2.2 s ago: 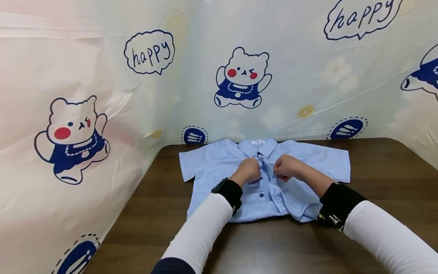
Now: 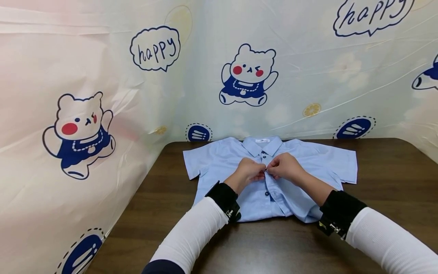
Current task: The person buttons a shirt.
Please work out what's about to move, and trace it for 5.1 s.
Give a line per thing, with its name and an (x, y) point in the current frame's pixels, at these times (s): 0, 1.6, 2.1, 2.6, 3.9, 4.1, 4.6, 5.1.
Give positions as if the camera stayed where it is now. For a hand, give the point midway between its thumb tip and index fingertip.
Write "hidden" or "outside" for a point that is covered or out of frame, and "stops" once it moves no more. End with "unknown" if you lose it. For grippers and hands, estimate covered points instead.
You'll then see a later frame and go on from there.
light blue short-sleeved shirt: (268, 181) (268, 179) (265, 173) stops
left hand: (258, 169) (240, 194) (233, 189) (234, 186) (258, 184) (261, 181) (262, 180) (260, 177)
right hand: (262, 171) (279, 189) (281, 184) (280, 175) (267, 183) stops

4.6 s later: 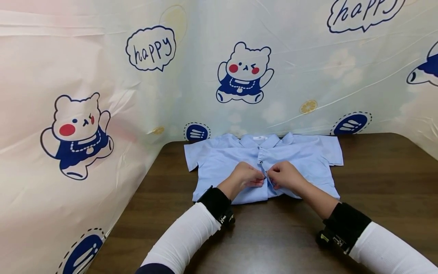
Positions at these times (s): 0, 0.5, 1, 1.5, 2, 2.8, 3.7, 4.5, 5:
light blue short-sleeved shirt: (264, 167) (263, 168) (263, 168) (263, 168) (263, 170) (264, 175) (263, 163) (260, 158) (261, 158)
left hand: (259, 177) (257, 174) (259, 176) (257, 180) (212, 204) (194, 190) (211, 157) (224, 177) (230, 177)

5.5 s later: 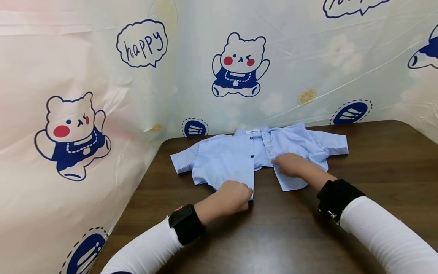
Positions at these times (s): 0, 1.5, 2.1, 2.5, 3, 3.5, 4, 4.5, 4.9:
left hand: (237, 199) (239, 150) (242, 145) (248, 143) (251, 143) (251, 142) (249, 142) (251, 143) (245, 152)

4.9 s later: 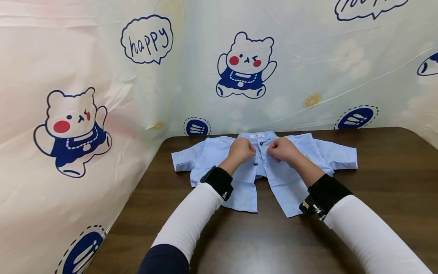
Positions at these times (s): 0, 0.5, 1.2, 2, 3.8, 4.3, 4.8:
left hand: (249, 154) (247, 168) (250, 168) (254, 165) unknown
right hand: (263, 155) (260, 172) (261, 165) (256, 162) (278, 161) (290, 163) (304, 130)

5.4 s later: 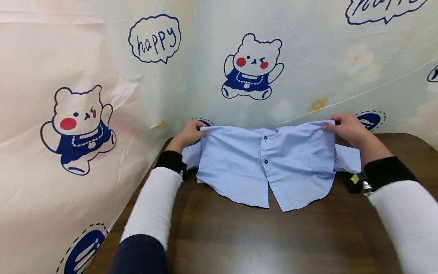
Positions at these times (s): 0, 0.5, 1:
light blue short-sleeved shirt: (266, 162) (267, 174) (268, 186)
left hand: (201, 135) (185, 195) (193, 221)
right hand: (317, 128) (352, 197) unknown

